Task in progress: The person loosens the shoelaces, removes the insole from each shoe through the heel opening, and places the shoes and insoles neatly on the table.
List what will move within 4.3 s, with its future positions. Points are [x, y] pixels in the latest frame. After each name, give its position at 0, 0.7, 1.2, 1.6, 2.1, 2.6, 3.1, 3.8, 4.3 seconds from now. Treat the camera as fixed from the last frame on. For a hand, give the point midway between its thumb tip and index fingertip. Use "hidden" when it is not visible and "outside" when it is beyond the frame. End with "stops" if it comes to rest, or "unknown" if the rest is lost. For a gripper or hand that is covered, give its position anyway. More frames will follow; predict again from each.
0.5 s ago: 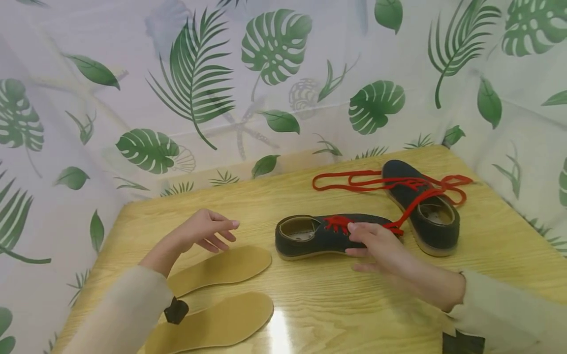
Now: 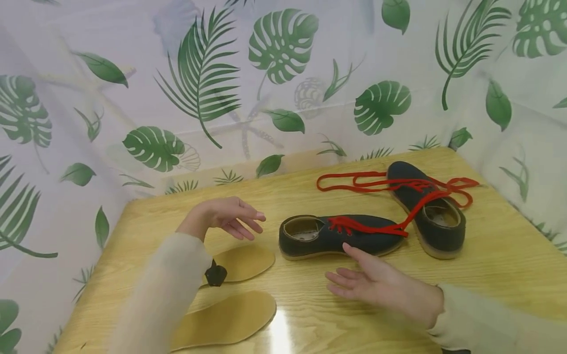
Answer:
dark navy shoe with red laces: [338, 236] [338, 236] [339, 234] [336, 232] [333, 226] [337, 221] [354, 216] [372, 212] [377, 213]
left hand: [274, 215] [306, 201] [314, 218] [316, 224] [318, 221] [327, 221] [346, 220] [366, 216] [370, 216]
right hand: [353, 245] [346, 242] [347, 237] [349, 238] [350, 224] [354, 218] [373, 211] [391, 208] [398, 209]

